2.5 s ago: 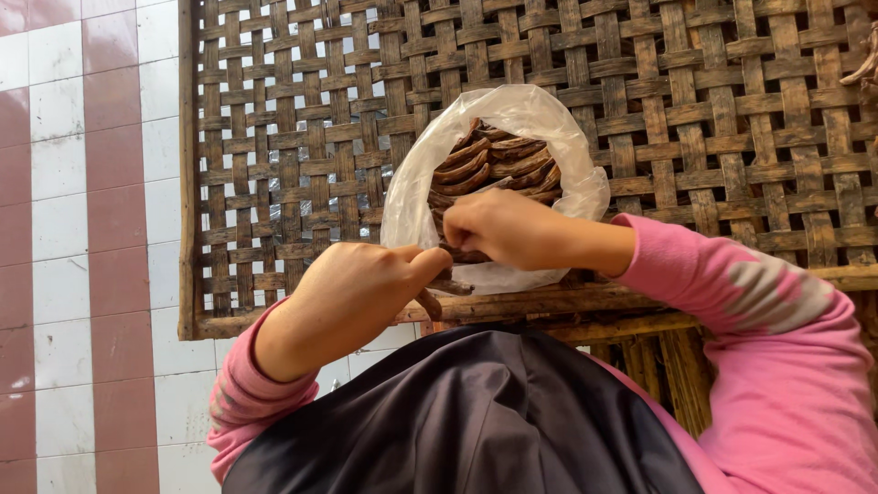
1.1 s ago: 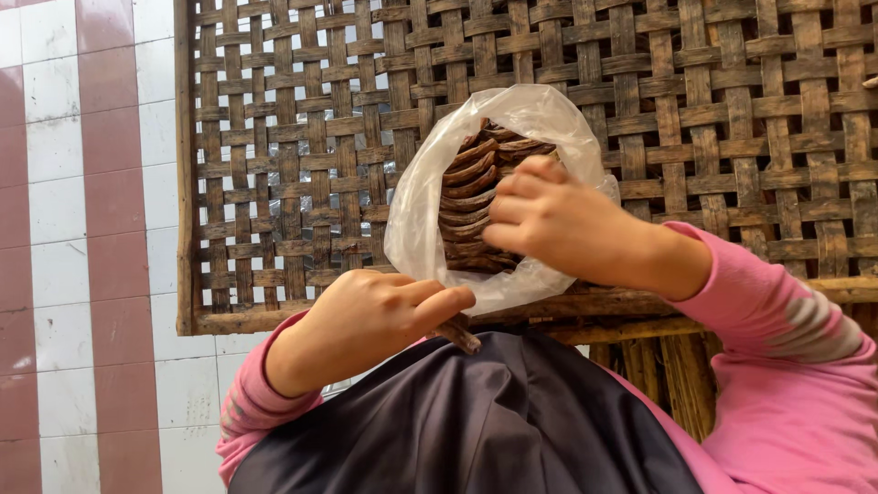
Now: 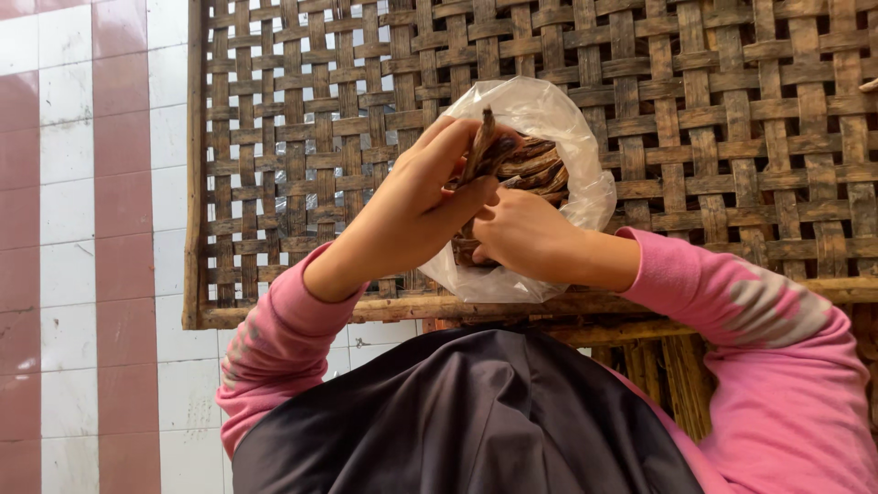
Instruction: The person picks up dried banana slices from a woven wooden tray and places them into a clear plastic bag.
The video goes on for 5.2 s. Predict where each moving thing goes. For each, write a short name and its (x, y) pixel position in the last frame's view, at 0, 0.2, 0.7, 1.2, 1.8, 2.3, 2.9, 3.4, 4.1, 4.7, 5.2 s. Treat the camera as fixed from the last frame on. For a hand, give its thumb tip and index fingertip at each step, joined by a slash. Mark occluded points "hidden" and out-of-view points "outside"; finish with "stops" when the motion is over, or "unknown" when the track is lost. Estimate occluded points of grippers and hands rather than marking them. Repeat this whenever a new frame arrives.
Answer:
small bunch of dried banana slices: (479, 147) (484, 149) (450, 236) (484, 172) (513, 203) (502, 236) (490, 240) (490, 240) (490, 240) (490, 240) hidden
left hand: (494, 185)/(500, 139) (495, 189)/(497, 113) (412, 223)/(413, 195) (454, 196)/(464, 147) (497, 209)/(540, 168) (483, 238)/(481, 222) (733, 339)/(747, 322) (640, 161)/(688, 91) (573, 106)/(586, 53) (569, 110)/(590, 64) (621, 187)/(629, 135)
right hand: (475, 255)/(474, 229) (496, 217)/(496, 184) (511, 176)/(496, 165) (474, 244)/(465, 233) (766, 209)/(772, 186) outside outside (802, 29)/(807, 12) outside outside outside

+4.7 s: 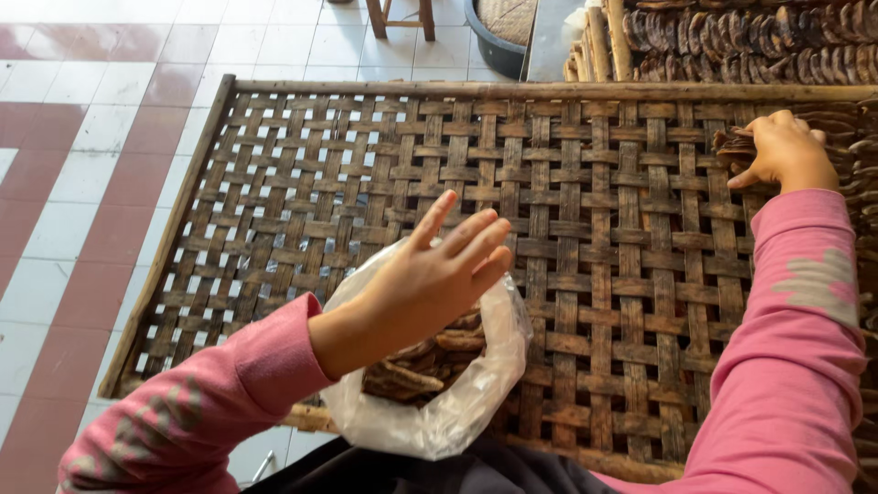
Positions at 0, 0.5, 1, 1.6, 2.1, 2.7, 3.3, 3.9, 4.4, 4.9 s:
large bunch of dried banana slices: (737, 148) (730, 175) (602, 327) (395, 448) (277, 413) (268, 343) (311, 338) (341, 330) (294, 317) (306, 331)
left hand: (481, 277)/(500, 246) (473, 386)/(485, 341) (585, 308)/(583, 288) (494, 376)/(491, 312) (398, 373)/(402, 309) (382, 316)/(390, 250) (415, 328)/(427, 290) (428, 319)/(435, 281) (380, 297)/(378, 261) (396, 318)/(394, 273)
right hand: (730, 188)/(754, 128) (727, 179)/(742, 164) (606, 301)/(608, 268) (496, 379)/(494, 346) (410, 351)/(408, 330) (464, 360)/(457, 348) (464, 352)/(448, 340) (443, 334)/(451, 313) (460, 321)/(451, 312) (507, 348)/(498, 335)

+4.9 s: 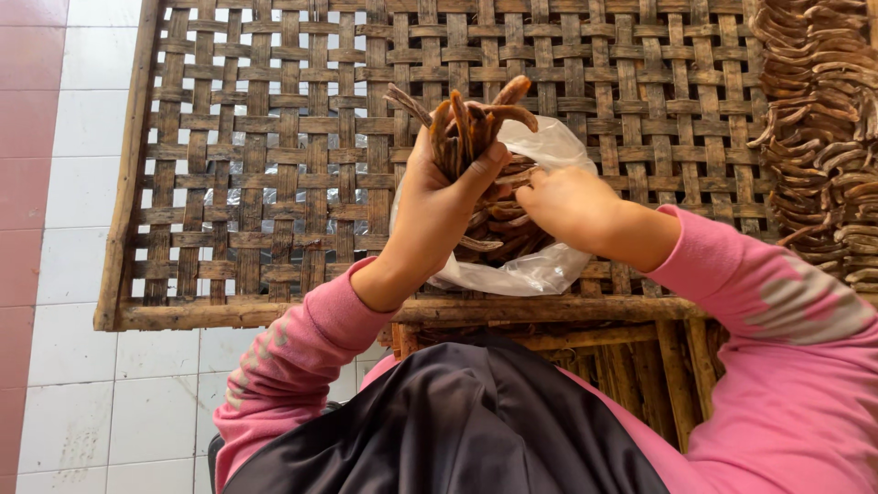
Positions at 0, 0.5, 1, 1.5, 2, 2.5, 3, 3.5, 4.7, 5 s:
large bunch of dried banana slices: (464, 130) (493, 137) (486, 128) (467, 125) (486, 138) (458, 129) (457, 127) (464, 134) (490, 152) (520, 166)
left hand: (495, 153)/(480, 114) (522, 161)/(508, 112) (520, 140)/(518, 106) (503, 133)/(501, 105) (524, 153)/(522, 126) (494, 138)/(478, 107) (496, 135)/(475, 96) (502, 148)/(489, 107) (522, 181)/(509, 134) (533, 197)/(522, 173)
right hand: (550, 212)/(539, 202) (549, 192)/(548, 142) (591, 144)/(586, 122) (519, 228)/(502, 227) (526, 223)/(524, 189) (564, 177)/(550, 163) (516, 242)/(516, 241) (513, 228)/(508, 222) (517, 241)/(489, 209) (592, 210)/(551, 205)

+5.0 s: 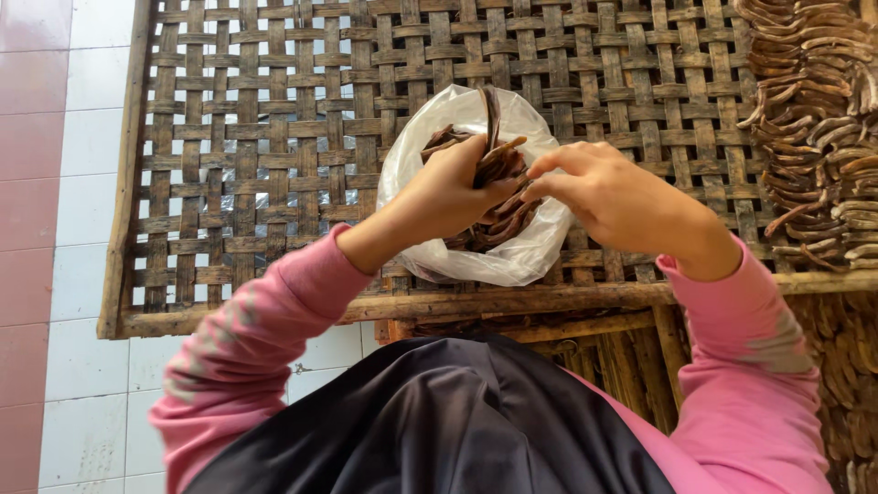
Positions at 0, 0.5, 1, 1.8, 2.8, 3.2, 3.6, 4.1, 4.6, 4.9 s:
large bunch of dried banana slices: (497, 155) (503, 124) (493, 103) (490, 107) (433, 61) (440, 72) (467, 88) (485, 96) (458, 95) (458, 109)
left hand: (512, 186)/(500, 162) (465, 151)/(473, 143) (469, 111)/(475, 104) (462, 121)/(464, 121) (471, 82)/(454, 41) (471, 96)/(461, 93) (477, 118)/(464, 99) (491, 130)/(461, 54) (468, 85)/(471, 65) (467, 118)/(467, 92)
right hand: (570, 195)/(529, 192) (580, 206)/(555, 208) (555, 193)/(543, 193) (557, 185)/(543, 186) (497, 103)/(496, 91) (485, 134)/(478, 133) (479, 130)/(484, 132) (497, 115)/(485, 86) (482, 156)/(479, 144) (497, 136)/(492, 135)

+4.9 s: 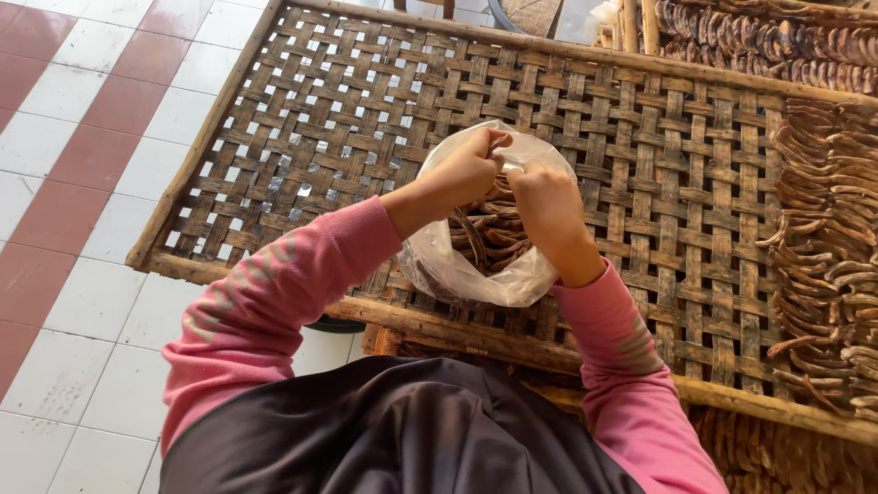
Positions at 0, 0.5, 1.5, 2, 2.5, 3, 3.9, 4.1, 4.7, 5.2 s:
large bunch of dried banana slices: (495, 154) (485, 141) (486, 137) (510, 173) (508, 175) (523, 150) hidden hidden hidden hidden
left hand: (501, 162)/(507, 143) (493, 155)/(499, 123) (506, 160)/(503, 137) (485, 187)/(495, 175) (505, 189)/(496, 164) (527, 159)/(531, 120) (462, 215)/(472, 200) (453, 215)/(467, 202) (471, 202)/(487, 187) (450, 242)/(477, 197)
right hand: (523, 186)/(520, 184) (494, 202)/(510, 165) (529, 169)/(521, 154) (518, 204)/(516, 193) (518, 193)/(527, 180) (532, 161)/(553, 140) (510, 211)/(513, 206) (514, 212)/(510, 214) (511, 208)/(512, 199) (519, 238)/(514, 228)

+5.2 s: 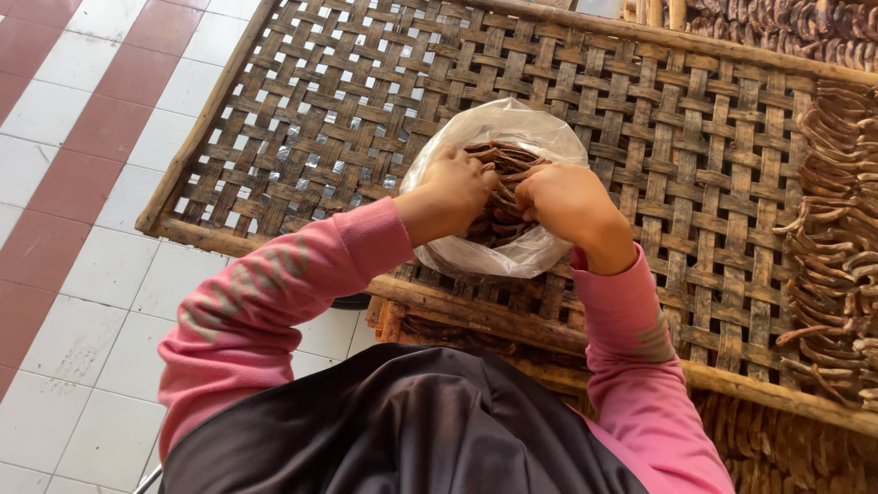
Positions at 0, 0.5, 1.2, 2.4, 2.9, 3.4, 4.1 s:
clear plastic bag of banana slices: (495, 191) (495, 191) (457, 244) (201, 491) (228, 460) (228, 464) (251, 449)
left hand: (458, 217)/(487, 172) (469, 167)/(401, 115) (327, 272)/(297, 227) outside (224, 411)/(226, 408) (209, 460)/(175, 457) outside
right hand: (529, 214)/(524, 203) (559, 178)/(603, 115) (545, 193)/(555, 160) (230, 442)/(212, 428) (218, 467)/(207, 452) (236, 449)/(234, 430) (242, 453)/(244, 428)

